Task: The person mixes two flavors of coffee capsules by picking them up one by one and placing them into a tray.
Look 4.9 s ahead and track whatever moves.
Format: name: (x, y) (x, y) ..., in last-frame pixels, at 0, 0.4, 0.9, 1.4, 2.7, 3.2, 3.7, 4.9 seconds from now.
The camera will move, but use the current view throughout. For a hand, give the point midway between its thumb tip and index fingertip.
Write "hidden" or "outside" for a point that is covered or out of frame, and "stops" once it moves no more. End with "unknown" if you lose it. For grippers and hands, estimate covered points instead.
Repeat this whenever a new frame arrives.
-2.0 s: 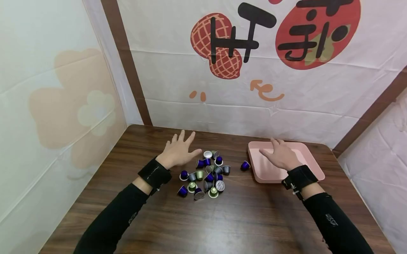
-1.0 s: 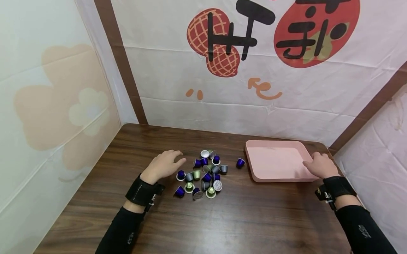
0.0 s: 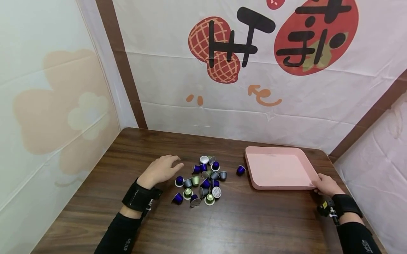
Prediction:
pink plastic tray: (281, 168) (280, 168) (279, 170) (274, 173) (263, 173) (257, 173) (254, 172) (253, 172)
left hand: (174, 162) (175, 164) (176, 165) (177, 167) (179, 174) (176, 179) (176, 181) (170, 180)
right hand: (305, 180) (304, 181) (304, 183) (298, 188) (286, 189) (282, 189) (280, 188) (278, 188)

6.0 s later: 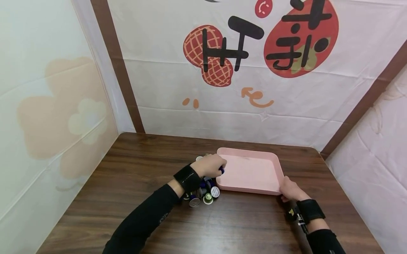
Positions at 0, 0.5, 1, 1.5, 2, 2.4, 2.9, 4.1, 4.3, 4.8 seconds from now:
blue coffee capsule: (221, 170) (228, 175) (226, 182) stops
blue coffee capsule: (177, 198) (177, 198) (177, 198) (177, 198) (179, 198) (177, 198) (174, 192) (205, 164) (211, 162) (223, 164)
left hand: (211, 170) (219, 175) (211, 173) (178, 182) (172, 197) (169, 200) (168, 194) (199, 167) (205, 165) (216, 168)

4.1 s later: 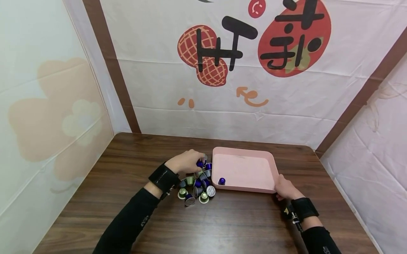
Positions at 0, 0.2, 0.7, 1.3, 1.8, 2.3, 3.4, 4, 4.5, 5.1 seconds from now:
blue coffee capsule: (200, 164) (207, 161) (219, 163) (224, 167) (224, 175) stops
left hand: (194, 167) (201, 164) (212, 167) (216, 170) (216, 170) (201, 165) (182, 170) (179, 172) (176, 173) (186, 163)

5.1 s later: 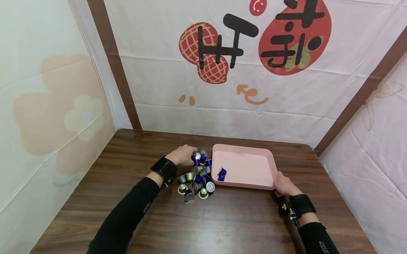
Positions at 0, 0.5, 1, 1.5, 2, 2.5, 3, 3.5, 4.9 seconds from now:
blue coffee capsule: (193, 158) (212, 157) (220, 159) (218, 166) stops
gray coffee capsule: (182, 179) (182, 179) (182, 179) (182, 179) (182, 179) (182, 179) (182, 179) (184, 178) (186, 167)
left hand: (186, 160) (204, 159) (213, 161) (213, 161) (203, 158) (185, 166) (179, 176) (178, 179) (179, 166)

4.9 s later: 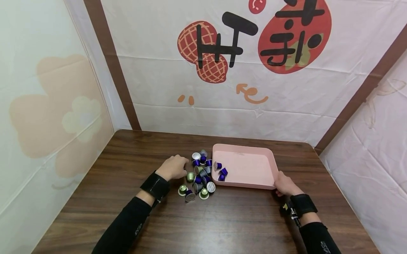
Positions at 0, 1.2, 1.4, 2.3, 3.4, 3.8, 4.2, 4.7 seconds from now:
gray coffee capsule: (186, 167) (226, 166) (229, 169) (240, 173) (235, 180) stops
left hand: (178, 166) (215, 168) (219, 171) (233, 176) (191, 170) (180, 183) (177, 191) (175, 193)

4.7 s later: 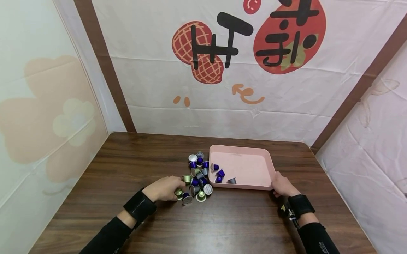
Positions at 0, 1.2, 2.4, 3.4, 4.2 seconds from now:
green coffee capsule: (179, 193) (193, 173) (218, 158) stops
left hand: (171, 196) (187, 174) (211, 159) (206, 156) (181, 190)

